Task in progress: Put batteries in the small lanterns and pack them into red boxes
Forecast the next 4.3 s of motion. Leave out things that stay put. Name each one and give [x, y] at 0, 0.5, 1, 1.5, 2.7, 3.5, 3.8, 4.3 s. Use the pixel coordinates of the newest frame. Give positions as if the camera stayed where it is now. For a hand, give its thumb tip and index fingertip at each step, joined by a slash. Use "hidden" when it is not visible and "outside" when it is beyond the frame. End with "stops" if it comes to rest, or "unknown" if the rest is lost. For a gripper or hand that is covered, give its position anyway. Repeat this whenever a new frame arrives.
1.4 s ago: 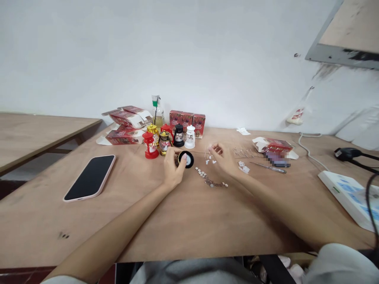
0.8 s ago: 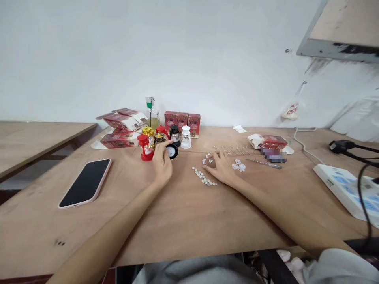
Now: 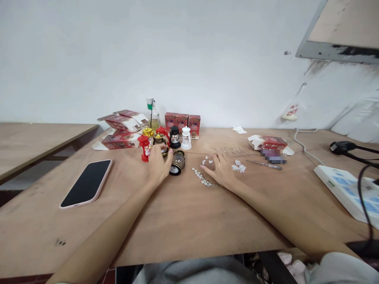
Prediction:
bronze and black mini lantern: [177, 163] [182, 162] [187, 159] [186, 161] [188, 166] [190, 171] [187, 169] [185, 167]
left hand: [172, 150]/[168, 147] [180, 172]/[186, 159] [177, 173]/[193, 173] [183, 173]/[182, 157] [183, 177]/[182, 164] [191, 177]/[184, 168] [189, 173]/[181, 165] [188, 173]/[179, 164]
right hand: [203, 165]/[208, 156] [202, 167]/[204, 154] [202, 172]/[204, 157] [202, 174]/[203, 155] [202, 174]/[207, 154] [203, 177]/[202, 168] [204, 174]/[202, 164] [203, 174]/[203, 158]

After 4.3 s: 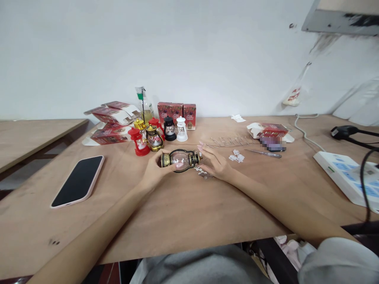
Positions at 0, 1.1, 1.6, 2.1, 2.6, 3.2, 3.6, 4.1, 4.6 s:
left hand: [183, 166]/[173, 157] [181, 170]/[172, 159] [181, 172]/[171, 161] [183, 170]/[171, 158] [183, 168]/[178, 154] [179, 160]/[175, 155] [170, 177]/[171, 161] [125, 161]/[122, 142] [115, 138]/[113, 132]
right hand: [200, 166]/[198, 150] [198, 165]/[194, 154] [197, 168]/[194, 156] [199, 163]/[196, 152] [197, 176]/[183, 173] [191, 179]/[180, 176] [193, 176]/[189, 160] [193, 174]/[188, 161] [198, 165]/[195, 150]

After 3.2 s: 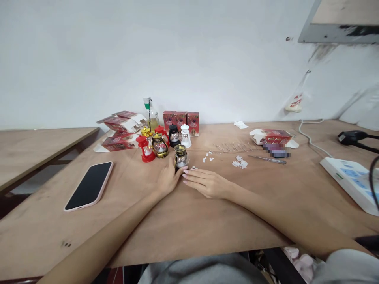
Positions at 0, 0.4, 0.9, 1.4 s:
left hand: [183, 166]/[179, 161] [175, 182]/[176, 167] [132, 166]/[131, 149] [123, 145]/[122, 139]
right hand: [195, 185]/[184, 182] [197, 181]/[193, 166] [197, 179]/[192, 167] [202, 170]/[199, 156]

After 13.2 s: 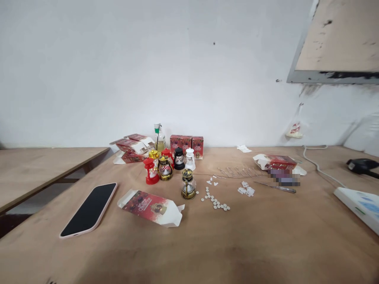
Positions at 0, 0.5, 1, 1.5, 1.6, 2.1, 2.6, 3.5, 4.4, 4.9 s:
red cardboard box with white flaps: [150, 207] [150, 207] [150, 207] [161, 205] [165, 206] [167, 209] [170, 211] [173, 216] [174, 217] [175, 213]

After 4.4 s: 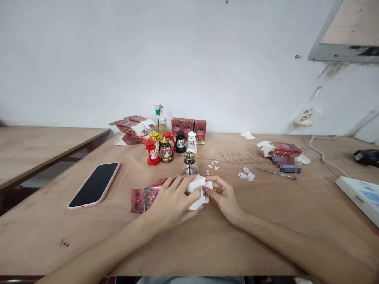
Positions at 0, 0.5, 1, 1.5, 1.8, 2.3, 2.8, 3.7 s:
left hand: [200, 204]/[198, 191] [197, 200]/[194, 192] [192, 201]/[200, 188] [197, 205]/[203, 195] [199, 205]/[204, 196] [199, 205]/[204, 195] [199, 204]/[205, 193] [202, 200]/[202, 181]
right hand: [203, 188]/[205, 184] [203, 192]/[206, 181] [203, 197]/[203, 191] [200, 199]/[204, 185] [199, 199]/[202, 186] [199, 197]/[199, 186] [198, 198]/[200, 185] [201, 194]/[196, 181]

